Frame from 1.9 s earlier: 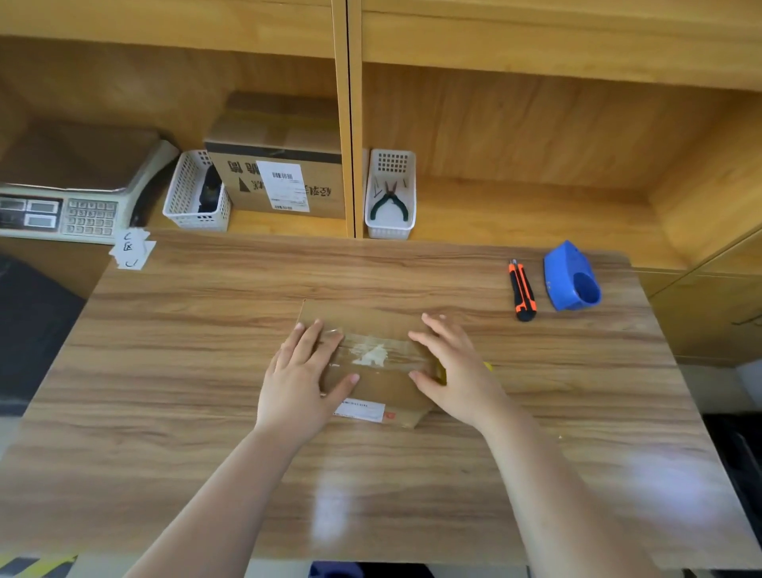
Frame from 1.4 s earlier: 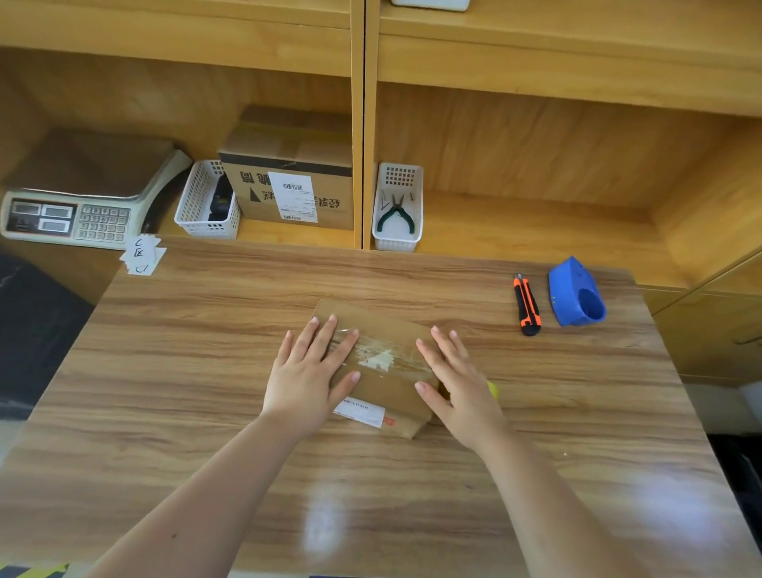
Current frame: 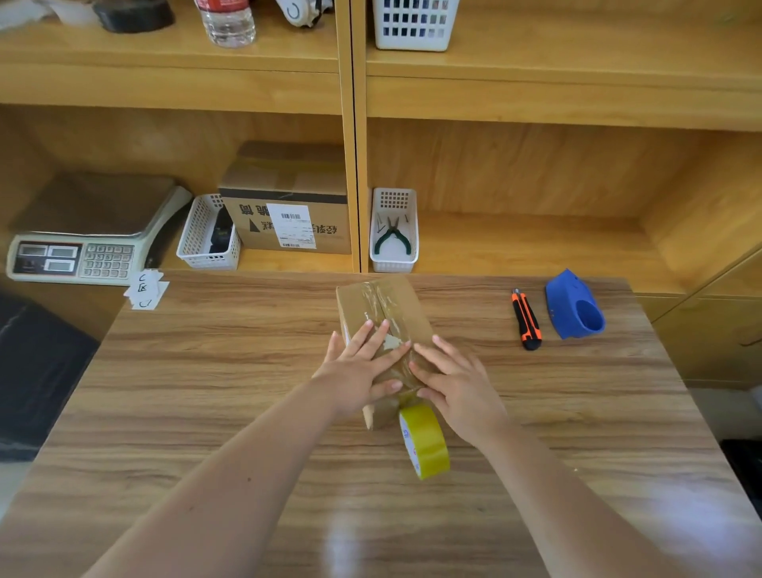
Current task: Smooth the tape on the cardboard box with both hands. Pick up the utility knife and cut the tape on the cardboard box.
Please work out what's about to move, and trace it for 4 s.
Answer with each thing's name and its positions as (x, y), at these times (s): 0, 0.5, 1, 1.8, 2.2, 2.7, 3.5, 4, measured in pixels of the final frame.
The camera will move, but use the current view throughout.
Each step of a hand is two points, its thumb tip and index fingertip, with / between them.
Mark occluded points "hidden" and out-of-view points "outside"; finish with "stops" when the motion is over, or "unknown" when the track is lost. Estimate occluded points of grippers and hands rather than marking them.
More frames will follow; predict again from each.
small taped cardboard box: (387, 346) (388, 340) (395, 331) (388, 335) (385, 334) (383, 334) (393, 345) (393, 345)
yellow tape roll: (424, 441) (424, 441) (424, 441) (424, 441) (424, 441) (424, 441) (414, 406) (402, 440)
orange and black utility knife: (526, 319) (526, 319) (526, 319) (526, 319) (526, 319) (526, 319) (517, 369) (473, 388)
left hand: (400, 380)/(407, 340) (398, 385)/(398, 343) (384, 374)/(395, 335) (392, 362)/(387, 349) (395, 367)/(391, 339) (389, 361)/(349, 335) (403, 423)/(402, 441) (399, 427)/(400, 447)
right hand: (421, 388)/(411, 362) (432, 381)/(410, 356) (420, 379)/(405, 352) (451, 376)/(443, 361) (516, 357)/(511, 337) (523, 366)/(529, 345) (506, 390)/(500, 381) (480, 397)/(470, 400)

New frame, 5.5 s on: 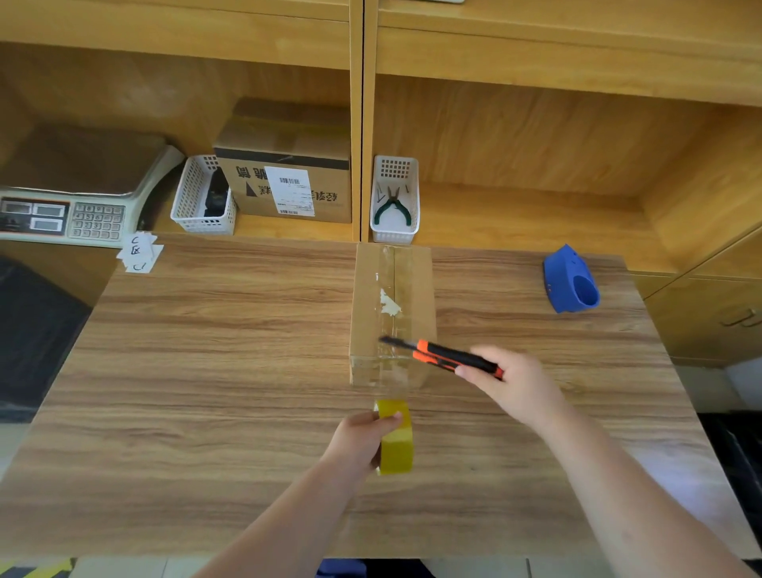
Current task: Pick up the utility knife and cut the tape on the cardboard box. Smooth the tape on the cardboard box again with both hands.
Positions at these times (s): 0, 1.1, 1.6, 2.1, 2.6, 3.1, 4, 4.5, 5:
yellow tape roll: (394, 436) (392, 441) (396, 444) (391, 446) (373, 460) (352, 450) stops
orange and black utility knife: (458, 360) (459, 389) (454, 391) (458, 395) (478, 431) (461, 466) (461, 473) stops
left hand: (403, 423)/(399, 424) (402, 420)/(391, 420) (406, 423)/(393, 421) (402, 428)/(390, 425) (378, 461)/(374, 463) (339, 487)/(359, 462) (394, 382)/(385, 330) (391, 376)/(381, 340) (381, 383)/(380, 342)
right hand: (463, 370)/(465, 361) (457, 391)/(470, 383) (452, 395)/(465, 387) (457, 398)/(471, 390) (483, 446)/(494, 440) (474, 470)/(481, 486) (414, 387)/(424, 340) (401, 376)/(411, 348) (405, 381)/(411, 354)

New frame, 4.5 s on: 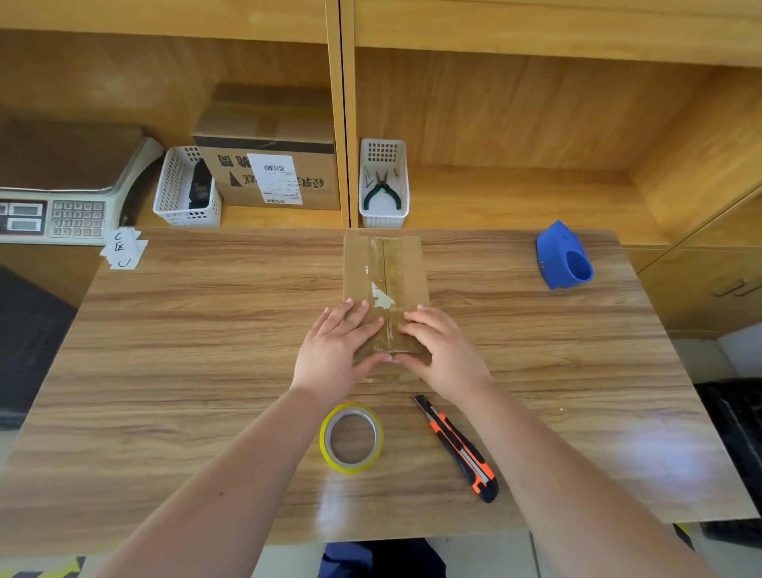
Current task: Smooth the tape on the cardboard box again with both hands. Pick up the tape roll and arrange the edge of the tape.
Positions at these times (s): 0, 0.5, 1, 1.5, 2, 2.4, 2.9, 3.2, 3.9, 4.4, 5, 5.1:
yellow tape roll: (351, 437) (351, 437) (351, 437) (351, 437) (351, 437) (351, 437) (351, 437) (355, 425) (387, 420) (411, 420) (412, 368) (414, 368)
left hand: (386, 359)/(375, 323) (376, 366)/(373, 325) (389, 366)/(374, 322) (382, 362)/(378, 316) (378, 356)/(379, 315) (369, 369)/(374, 313) (367, 451)/(361, 393) (371, 448)/(363, 390) (382, 439)/(382, 392) (423, 436)/(406, 383) (412, 339)/(403, 325) (412, 330)/(404, 327)
right hand: (396, 357)/(405, 330) (401, 363)/(405, 335) (396, 365)/(409, 337) (407, 366)/(408, 334) (405, 364)/(408, 335) (413, 367)/(405, 331) (387, 460)/(397, 411) (372, 452)/(383, 404) (403, 422)/(398, 409) (411, 395)/(410, 397) (410, 305)/(403, 317) (409, 295)/(403, 307)

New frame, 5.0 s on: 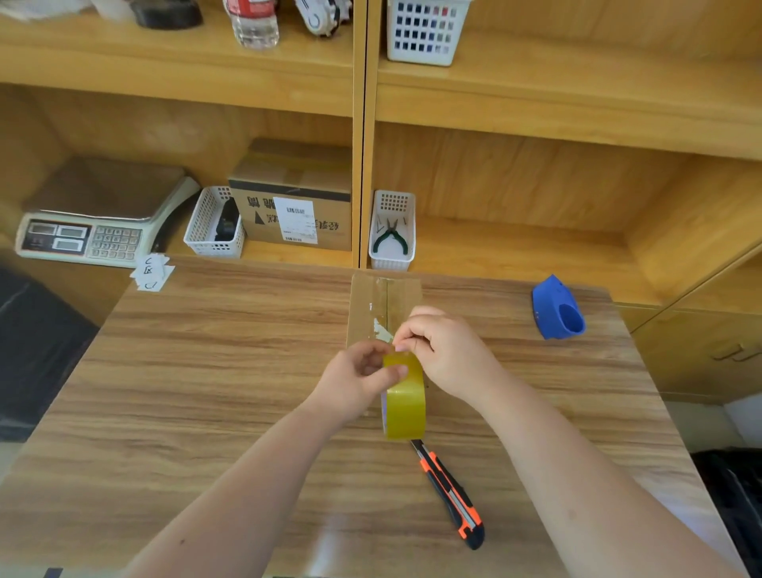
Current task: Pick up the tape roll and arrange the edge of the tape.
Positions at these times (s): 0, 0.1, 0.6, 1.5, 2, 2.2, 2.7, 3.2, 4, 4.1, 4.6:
yellow tape roll: (404, 396) (405, 396) (405, 367) (419, 328) (406, 325) (405, 329) (406, 340) (414, 329) (409, 318) stops
left hand: (406, 370)/(399, 358) (406, 362)/(400, 359) (410, 350)/(408, 325) (411, 250)/(430, 270) (401, 240)/(422, 259) (397, 238)/(419, 260) (406, 256)/(423, 279) (410, 258)/(427, 271) (404, 275)/(398, 272) (404, 274)/(386, 257) (405, 274)/(406, 270)
right hand: (406, 339)/(399, 349) (405, 330)/(399, 340) (409, 308)/(391, 297) (450, 259)/(460, 221) (430, 274)/(437, 228) (435, 280)/(419, 262) (428, 282)/(432, 258) (431, 275)/(425, 255) (420, 267)/(412, 266) (418, 267)/(410, 267) (425, 267)/(417, 268)

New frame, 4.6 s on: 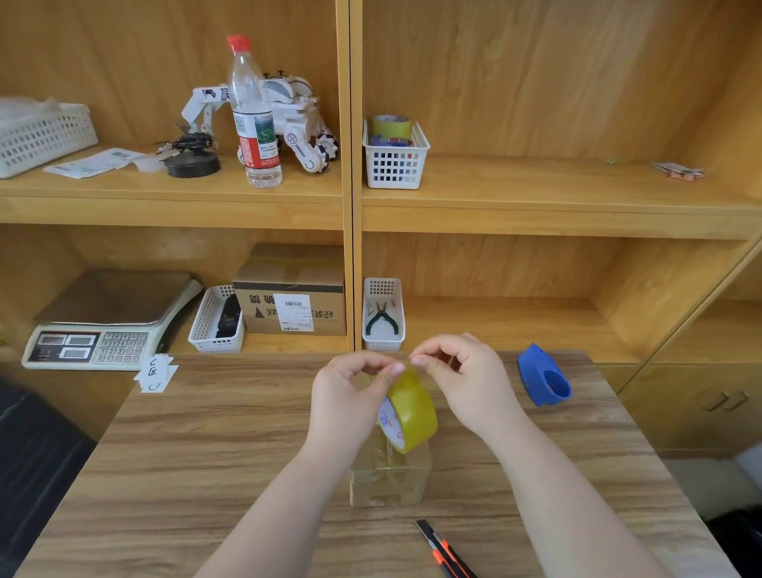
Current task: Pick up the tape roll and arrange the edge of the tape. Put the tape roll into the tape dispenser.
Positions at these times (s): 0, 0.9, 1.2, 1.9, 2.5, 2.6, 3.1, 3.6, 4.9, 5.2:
yellow tape roll: (406, 411) (415, 432) (392, 407) (375, 397) (379, 373) (379, 371) (396, 371) (465, 353) (583, 360) (601, 368)
left hand: (400, 366)/(401, 364) (425, 400)/(353, 358) (406, 390)/(357, 350) (388, 405)/(349, 345) (383, 403)/(341, 332) (383, 406)/(341, 332) (405, 412)/(371, 314) (475, 396)/(451, 306) (584, 382)/(565, 334) (596, 380)/(585, 342)
right hand: (415, 359)/(410, 362) (412, 377)/(412, 386) (399, 367)/(399, 375) (386, 374)/(390, 359) (392, 374)/(397, 348) (394, 374)/(398, 346) (414, 401)/(420, 353) (470, 389)/(477, 328) (583, 379)/(599, 346) (593, 386)/(613, 354)

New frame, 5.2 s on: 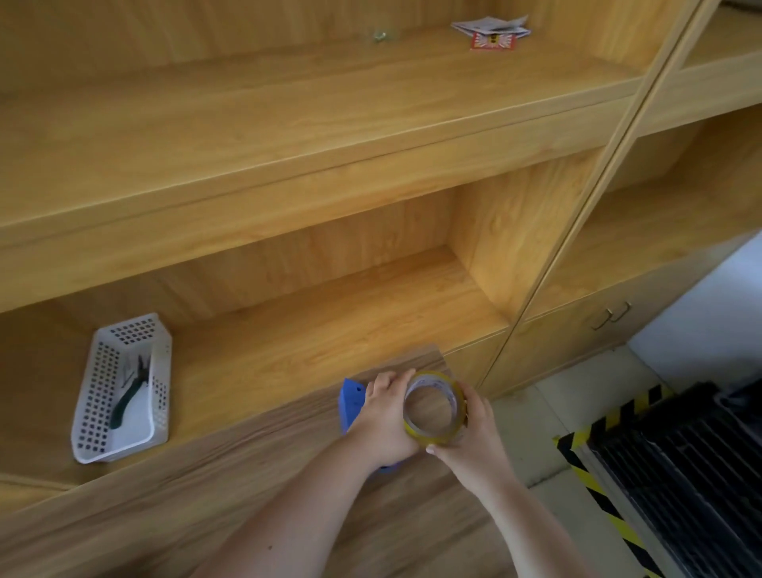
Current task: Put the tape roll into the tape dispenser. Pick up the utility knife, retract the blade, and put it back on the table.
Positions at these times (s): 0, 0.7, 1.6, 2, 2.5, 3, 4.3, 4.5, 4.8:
left hand: (426, 438)/(411, 365) (429, 432)/(417, 367) (360, 486)/(351, 441) outside/(269, 535) outside outside outside outside outside
right hand: (424, 446)/(445, 383) (423, 433)/(457, 383) (421, 497)/(440, 446) outside/(383, 543) outside outside outside outside outside

